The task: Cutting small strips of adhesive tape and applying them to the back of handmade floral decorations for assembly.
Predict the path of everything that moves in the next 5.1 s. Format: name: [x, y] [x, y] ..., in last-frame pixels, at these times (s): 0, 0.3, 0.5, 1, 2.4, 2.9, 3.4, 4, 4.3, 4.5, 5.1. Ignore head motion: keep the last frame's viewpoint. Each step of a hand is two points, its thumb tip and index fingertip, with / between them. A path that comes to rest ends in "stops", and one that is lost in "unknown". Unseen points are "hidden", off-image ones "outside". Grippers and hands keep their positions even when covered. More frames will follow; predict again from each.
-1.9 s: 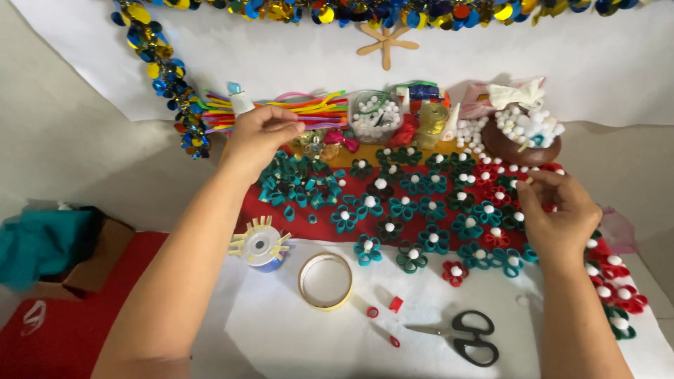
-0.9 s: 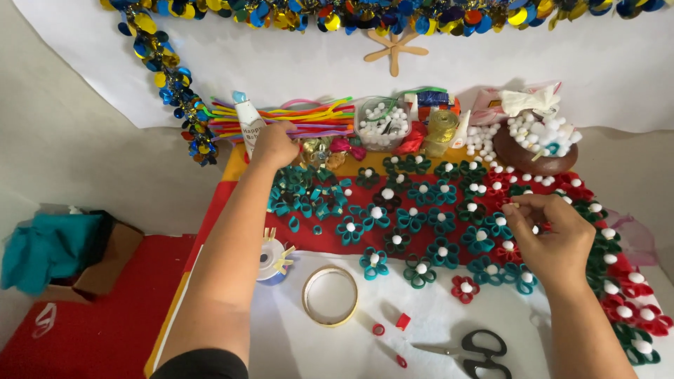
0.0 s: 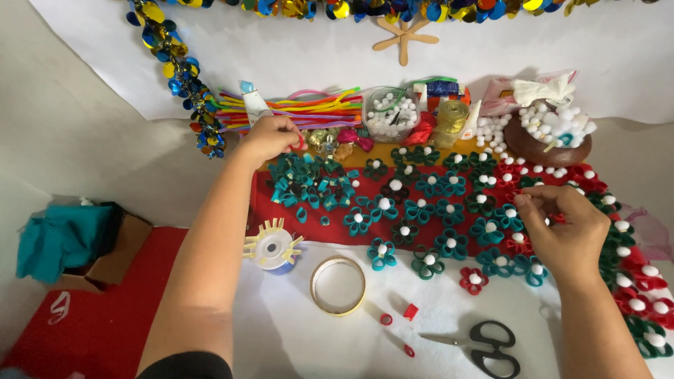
small strip of yellowish tape: hidden hidden hidden hidden [433, 323] [423, 316] [423, 317] [423, 318] [424, 319] [428, 320] [413, 316]
left hand: [299, 139]/[299, 139] [292, 137]/[297, 135] [301, 138]/[302, 139] [314, 157]/[317, 164] [398, 342]/[398, 345] [398, 356]/[399, 337] [396, 345]/[387, 348] [394, 348]/[396, 344] [394, 348]/[394, 344] [394, 348]/[391, 345] [382, 353]/[386, 346]
right hand: [521, 195]/[527, 192] [523, 195]/[529, 191] [523, 194]/[529, 192] [522, 194]/[528, 192] [418, 358]/[439, 313] [409, 347]/[424, 307] [410, 349]/[425, 317] [408, 353]/[423, 316] [411, 352]/[427, 315] [415, 352]/[429, 316] [418, 349]/[416, 314]

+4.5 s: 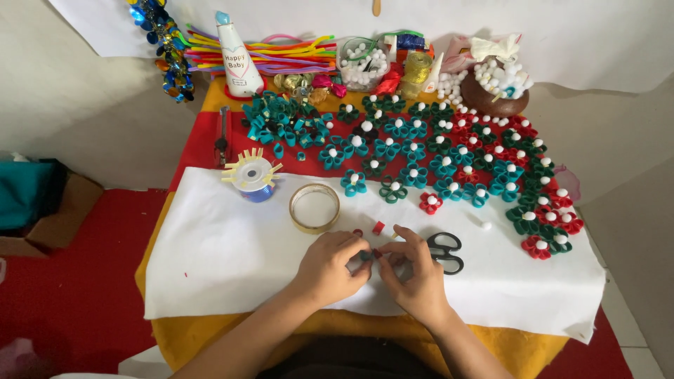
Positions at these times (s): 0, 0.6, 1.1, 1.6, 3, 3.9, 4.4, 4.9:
small strip of yellowish tape: [395, 235] [383, 233] [377, 235] [378, 233] [393, 212] hidden hidden hidden
left hand: [366, 259]/[364, 255] [356, 262]/[360, 254] [357, 260]/[360, 251] [357, 260]/[360, 252] [342, 240]/[346, 236] [347, 243]/[354, 236] [349, 235]/[354, 233] [366, 242]/[361, 237]
right hand: [383, 262]/[396, 231] [386, 261]/[385, 229] [378, 266]/[376, 230] [378, 263]/[377, 229] [396, 236]/[393, 209] [387, 237]/[377, 214] [389, 241]/[378, 211] [383, 241]/[370, 215]

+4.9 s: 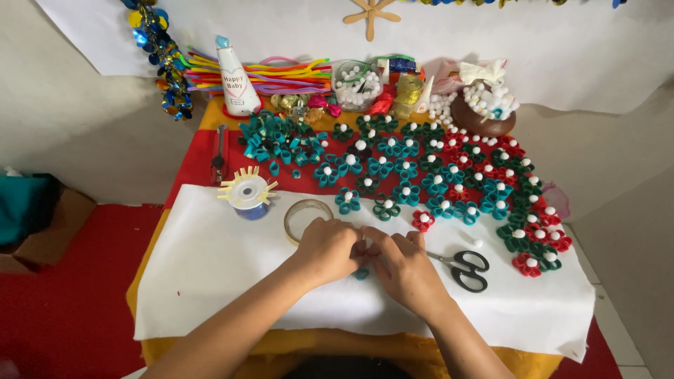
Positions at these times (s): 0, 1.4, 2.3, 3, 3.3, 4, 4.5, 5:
red ribbon loop: hidden [393, 254] [391, 260] [372, 237] [369, 243] stops
small strip of yellowish tape: hidden hidden [393, 232] [371, 219] [362, 214] [375, 219] [380, 216] [394, 230]
left hand: [363, 258]/[357, 254] [366, 283]/[361, 272] [289, 167]/[295, 164] [363, 273]/[361, 241] [363, 266]/[363, 232] [366, 265]/[370, 230] [364, 260]/[373, 228] [355, 262]/[361, 227]
right hand: [379, 258]/[366, 232] [401, 254]/[394, 221] [392, 267]/[393, 228] [380, 247]/[368, 206] [378, 248]/[362, 211] [385, 258]/[374, 213] [378, 264]/[376, 213] [394, 264]/[401, 230]

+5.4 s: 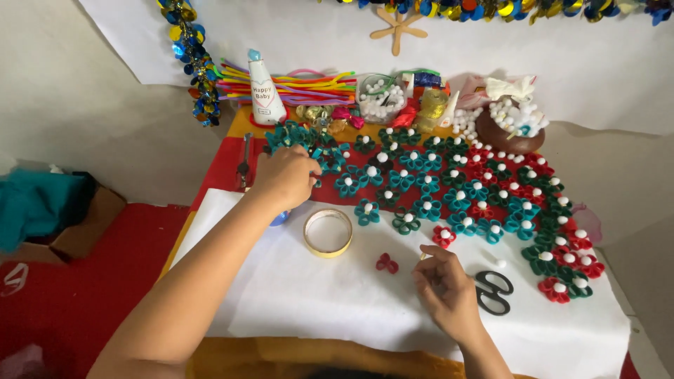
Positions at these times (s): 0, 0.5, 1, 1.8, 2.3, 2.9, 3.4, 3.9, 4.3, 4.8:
teal ribbon loop: hidden hidden [402, 248] [423, 273] [403, 254] [393, 258] stops
small strip of yellowish tape: [423, 255] [425, 257] [443, 234] [434, 254] [408, 236] [400, 239] stops
left hand: [311, 178]/[319, 176] [311, 183]/[314, 185] [397, 244]/[393, 247] [388, 248]/[391, 251] [389, 284]/[384, 263] [384, 280]/[383, 262] [375, 274]/[379, 250] [380, 273]/[380, 271] stops
right hand: [420, 275]/[424, 250] [420, 276]/[424, 252] [435, 255]/[443, 231] [435, 283]/[430, 247] [411, 262]/[410, 232] [402, 263]/[401, 233] [404, 268]/[399, 235] stops

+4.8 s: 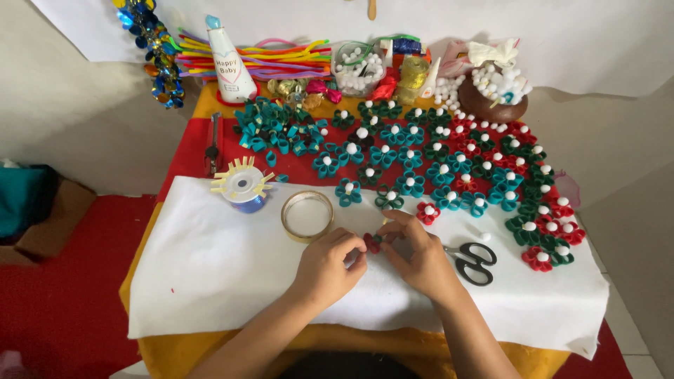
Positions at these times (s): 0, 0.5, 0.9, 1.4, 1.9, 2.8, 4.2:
small strip of yellowish tape: [384, 220] [376, 230] [378, 228] [387, 225] [389, 215] [398, 232] [407, 223]
left hand: [363, 253]/[361, 254] [362, 255]/[366, 250] [360, 252]/[364, 250] [370, 257]/[365, 240] [367, 257]/[370, 224] [231, 85]/[238, 100] [240, 110]/[241, 107]
right hand: [386, 250]/[384, 216] [380, 259]/[374, 225] [380, 259]/[376, 224] [384, 256]/[383, 218] [396, 251]/[391, 211] [404, 236]/[396, 227] [405, 238]/[405, 218]

